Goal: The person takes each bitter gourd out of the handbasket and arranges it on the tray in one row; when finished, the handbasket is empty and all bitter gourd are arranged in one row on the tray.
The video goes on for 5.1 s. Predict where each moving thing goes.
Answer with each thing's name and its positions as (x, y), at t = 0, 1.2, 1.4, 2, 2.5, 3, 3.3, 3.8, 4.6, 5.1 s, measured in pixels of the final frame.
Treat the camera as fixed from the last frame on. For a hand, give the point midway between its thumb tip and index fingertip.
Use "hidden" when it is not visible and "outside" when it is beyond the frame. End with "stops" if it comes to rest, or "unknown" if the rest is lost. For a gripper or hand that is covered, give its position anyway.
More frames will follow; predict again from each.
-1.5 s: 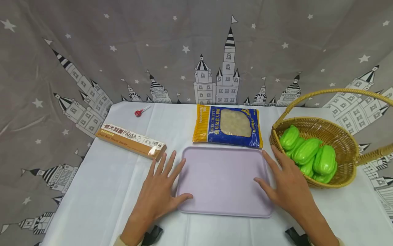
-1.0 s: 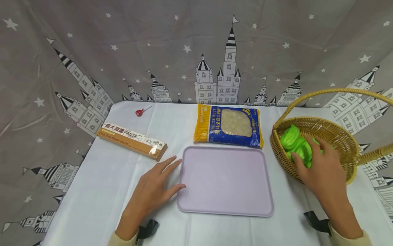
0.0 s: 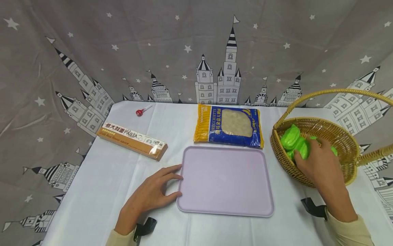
green bitter gourd: (304, 150) (257, 150) (239, 155) (211, 158) (196, 161) (189, 161) stops
left hand: (175, 186) (174, 189) (174, 191) (174, 194) stops
right hand: (295, 146) (246, 152) (229, 156) (199, 160) (184, 161) (179, 162) (190, 156) (243, 141) (284, 131) (284, 133)

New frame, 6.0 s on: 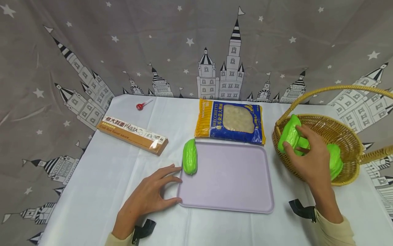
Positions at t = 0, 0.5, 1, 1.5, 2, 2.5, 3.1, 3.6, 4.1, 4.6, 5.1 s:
green bitter gourd: (289, 134) (271, 142) (248, 149) (226, 155) (209, 158) (204, 157) stops
right hand: (283, 135) (265, 143) (239, 150) (217, 156) (200, 157) (194, 156) (204, 151) (238, 138) (281, 135) (313, 138) (321, 146)

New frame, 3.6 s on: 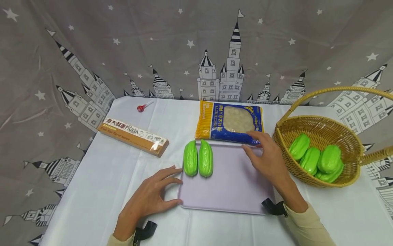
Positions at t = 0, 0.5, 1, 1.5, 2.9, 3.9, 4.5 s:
green bitter gourd: (329, 159) (329, 159) (329, 159) (332, 155) (280, 151) (234, 158) (224, 160)
right hand: (239, 139) (282, 136) (314, 139) (321, 147) (271, 148) (224, 155) (214, 158)

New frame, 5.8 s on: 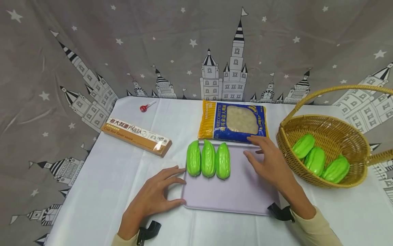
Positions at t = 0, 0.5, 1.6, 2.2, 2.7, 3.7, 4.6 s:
green bitter gourd: (303, 146) (303, 146) (305, 145) (304, 142) (309, 136) (283, 139) (250, 153)
right hand: (239, 145) (276, 136) (294, 133) (294, 137) (300, 131) (272, 136) (238, 149)

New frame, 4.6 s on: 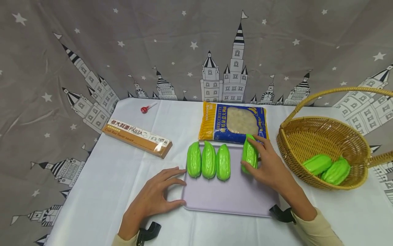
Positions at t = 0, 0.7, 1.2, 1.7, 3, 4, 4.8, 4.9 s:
green bitter gourd: (250, 154) (240, 162) stops
green bitter gourd: (317, 165) (317, 165) (317, 165) (317, 165) (317, 165) (312, 156) (309, 153) (310, 152)
right hand: (238, 150) (227, 157) (225, 158) (232, 153) (300, 142) (300, 149) stops

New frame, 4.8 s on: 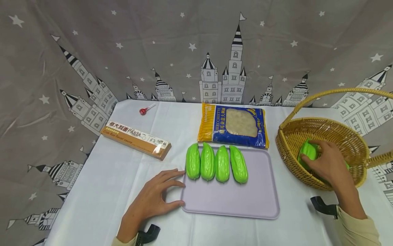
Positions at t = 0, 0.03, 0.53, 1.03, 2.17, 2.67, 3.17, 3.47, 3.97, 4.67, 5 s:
green bitter gourd: (308, 154) (308, 154) (314, 145) (299, 148) (257, 161) (252, 166) stops
right hand: (298, 149) (298, 149) (305, 141) (290, 146) (246, 158) (241, 162) (242, 162) (244, 162) (270, 152) (315, 152) (325, 156)

